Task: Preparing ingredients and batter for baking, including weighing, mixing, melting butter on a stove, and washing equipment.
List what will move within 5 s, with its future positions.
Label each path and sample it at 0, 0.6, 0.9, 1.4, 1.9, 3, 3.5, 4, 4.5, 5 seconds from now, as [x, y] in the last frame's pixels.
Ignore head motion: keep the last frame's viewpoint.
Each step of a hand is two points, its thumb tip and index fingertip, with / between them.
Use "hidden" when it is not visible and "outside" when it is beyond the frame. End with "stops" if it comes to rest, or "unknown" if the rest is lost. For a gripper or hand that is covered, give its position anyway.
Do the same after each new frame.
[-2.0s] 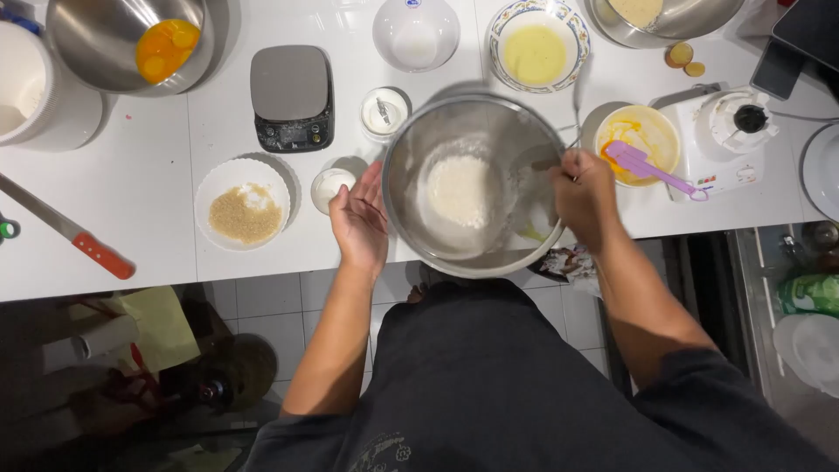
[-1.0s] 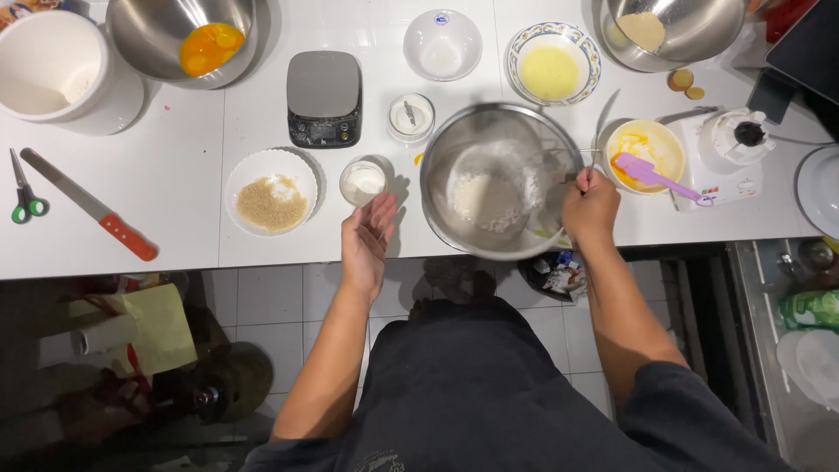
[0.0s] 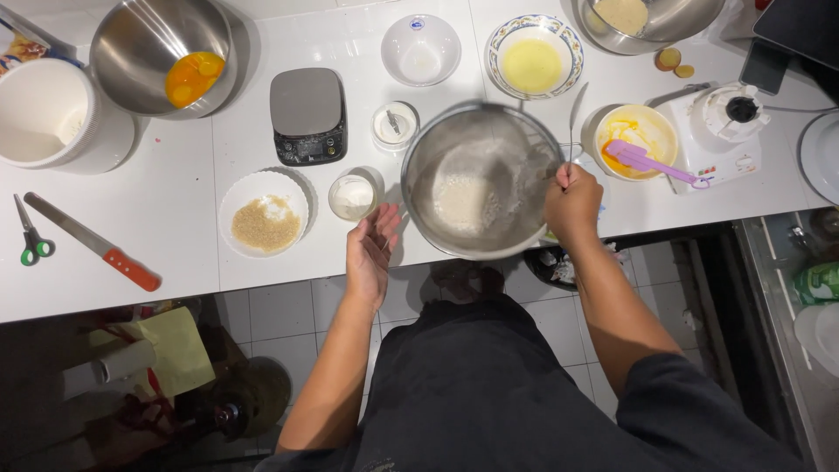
metal mesh sieve: [482, 181] [491, 186] [475, 180] [493, 199] [272, 175] [248, 213] stops
small steel bowl of flour: hidden hidden hidden hidden [470, 204] [467, 206] [458, 200] [456, 204] [458, 205] [445, 197]
metal fork: [573, 131] [585, 132] [564, 129] [593, 143] [626, 132] [504, 116] [498, 121] [489, 121] [452, 176] [450, 168]
left hand: [361, 218]/[384, 203] [367, 210]/[386, 195] [378, 210]/[392, 200] [432, 223]/[408, 198] [257, 257]/[250, 237] [420, 230]/[426, 234] [394, 220]/[402, 215] [399, 222]/[409, 226] [404, 220]/[412, 223] [407, 234]/[416, 239]
right hand: [563, 187]/[564, 194] [577, 187]/[577, 194] [556, 187]/[559, 193] [559, 192]/[581, 205] [619, 193]/[605, 207] [504, 151]/[527, 157] [499, 149]/[500, 156] [497, 157]/[502, 166] [457, 163]/[458, 170] [463, 163]/[463, 167]

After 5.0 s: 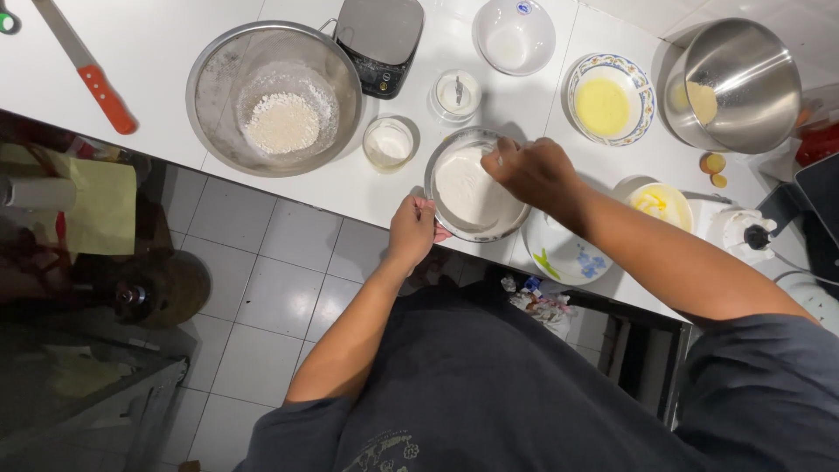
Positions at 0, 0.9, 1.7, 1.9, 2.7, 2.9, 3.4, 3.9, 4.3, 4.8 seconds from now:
metal fork: [498, 160] [488, 194] [487, 156] [494, 211] [514, 167] [488, 158] [467, 199] [498, 212] [492, 201] [498, 219]
left hand: [427, 203]/[432, 211] [407, 253]/[403, 246] [437, 194]/[434, 195] [441, 202]/[437, 205] [432, 207]/[418, 186] [432, 203]/[419, 181] [425, 200]/[412, 186] [426, 200]/[422, 198] [430, 201]/[427, 205] [436, 205]/[437, 210]
right hand: [513, 161]/[510, 165] [503, 216]/[501, 211] [519, 177]/[512, 180] [508, 237]/[510, 242] [537, 190]/[528, 180] [502, 177]/[494, 172] [485, 200]/[483, 206] [522, 209]/[513, 219] [531, 199]/[526, 204] [511, 221]/[516, 225]

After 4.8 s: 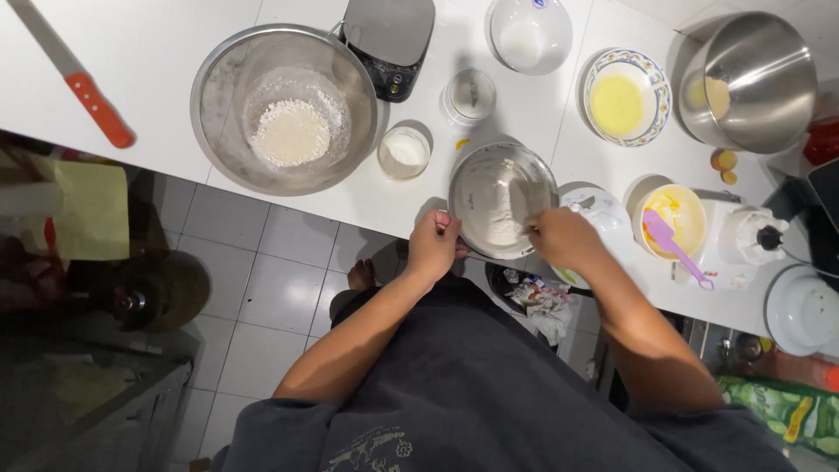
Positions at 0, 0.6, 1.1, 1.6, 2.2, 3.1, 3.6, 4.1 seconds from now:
metal mesh sieve: [285, 110] [285, 110] [285, 110] [285, 110] [285, 110] [285, 110] [285, 110] [268, 118]
small steel bowl of flour: [503, 199] [502, 199] [502, 199] [513, 215] [13, 92] outside stops
metal fork: [516, 231] [508, 210] outside stops
left hand: [455, 220]/[455, 224] [326, 288]/[328, 283] [331, 405]/[324, 383] [317, 391]/[314, 389] [180, 433]/[185, 416] outside outside [172, 49]/[241, 85]
right hand: [529, 232]/[533, 236] [521, 225]/[512, 215] [528, 267]/[534, 272] [561, 252]/[541, 233] [126, 169]/[170, 88] outside [332, 249]/[309, 239] [298, 161]/[316, 141]

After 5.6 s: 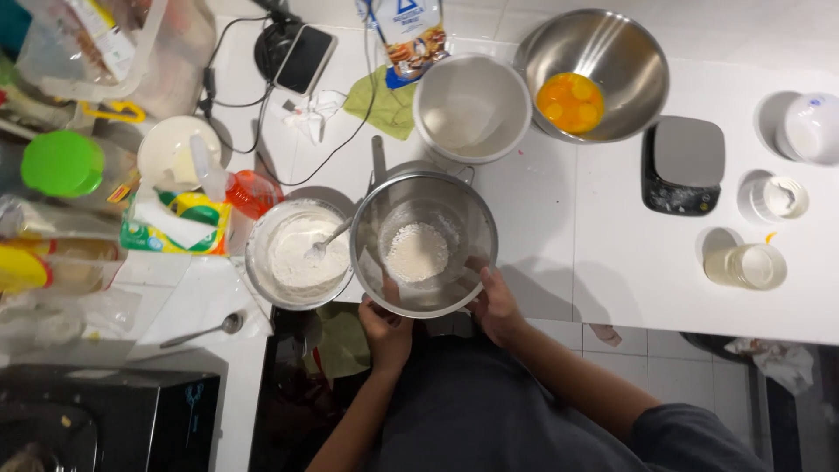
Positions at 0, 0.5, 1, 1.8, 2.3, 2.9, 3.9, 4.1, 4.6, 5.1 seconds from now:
glass jar of white powder: [746, 266] [746, 266] [746, 266] [746, 266] [809, 278] [816, 360] [520, 466] [471, 464] [319, 399] [219, 324]
right hand: [487, 267]/[470, 255] [610, 425]/[602, 428] outside outside outside outside [693, 295]/[695, 287] [584, 268]/[577, 235] [441, 238]/[451, 202] [347, 218]/[349, 217]

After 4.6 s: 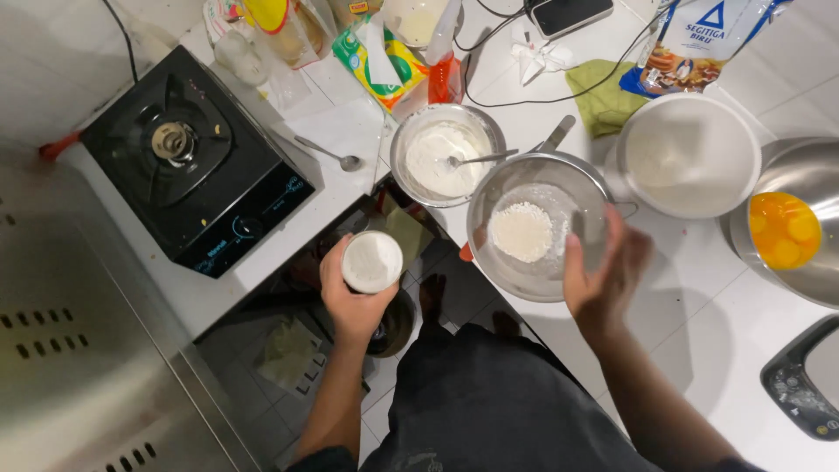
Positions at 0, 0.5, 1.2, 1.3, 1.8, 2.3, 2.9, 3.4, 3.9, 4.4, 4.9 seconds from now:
metal fork: [478, 159] [464, 167] [473, 148] [465, 150] [450, 143] [456, 151] [442, 131] [426, 136] [425, 132] [440, 118] [441, 119]
glass jar of white powder: [371, 262] [358, 153] [415, 143] [422, 143] [432, 142] [436, 140] [425, 125] [413, 124] [416, 124] [416, 117] [415, 108]
left hand: [391, 272]/[343, 239] [372, 165]/[336, 120] [415, 163]/[403, 110] [419, 168]/[415, 111] [427, 168]/[432, 109] [428, 166]/[436, 105] [430, 143]/[423, 87] [427, 135]/[405, 86] [431, 134]/[410, 91] [431, 129]/[412, 76] [422, 115]/[417, 78]
right hand: [564, 233]/[605, 210] [491, 160]/[493, 160] [504, 161]/[498, 159] [498, 165]/[493, 161] [468, 162]/[461, 154] [464, 174]/[465, 160] [444, 150]/[447, 153] [437, 169]/[430, 146] [440, 156]/[429, 140] [452, 150]/[440, 130] [456, 148]/[444, 132]

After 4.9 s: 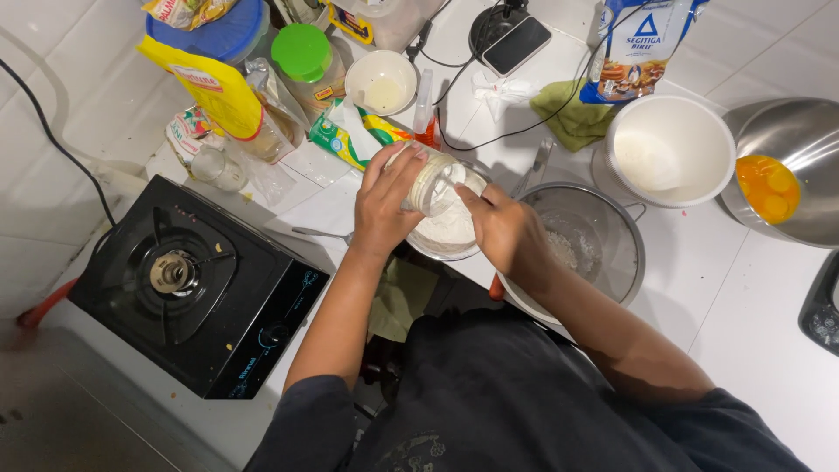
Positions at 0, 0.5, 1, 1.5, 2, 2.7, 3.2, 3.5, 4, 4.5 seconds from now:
metal fork: [454, 182] [475, 189] [482, 195] [475, 199] [471, 174] [470, 171] [472, 181] [469, 191] [477, 186] [477, 204]
glass jar of white powder: [427, 180] [453, 170] [454, 172] [442, 170] [437, 171] [433, 165] [436, 169] [431, 163] [443, 174] [442, 170]
left hand: [434, 183]/[427, 155] [455, 168]/[472, 159] [460, 174]/[479, 170] [446, 169]/[463, 163] [430, 170]/[448, 151] [430, 174]/[443, 141] [441, 173]/[447, 153] [431, 167]/[444, 154] [449, 181]/[462, 175] [446, 175]/[461, 169]
right hand: [476, 205]/[460, 193] [489, 196]/[472, 187] [491, 201]/[476, 194] [499, 214]/[483, 204] [489, 203]/[472, 188] [489, 199]/[475, 186] [492, 202]/[471, 189] [500, 205]/[482, 194] [502, 206]/[483, 196] [495, 222]/[480, 209]

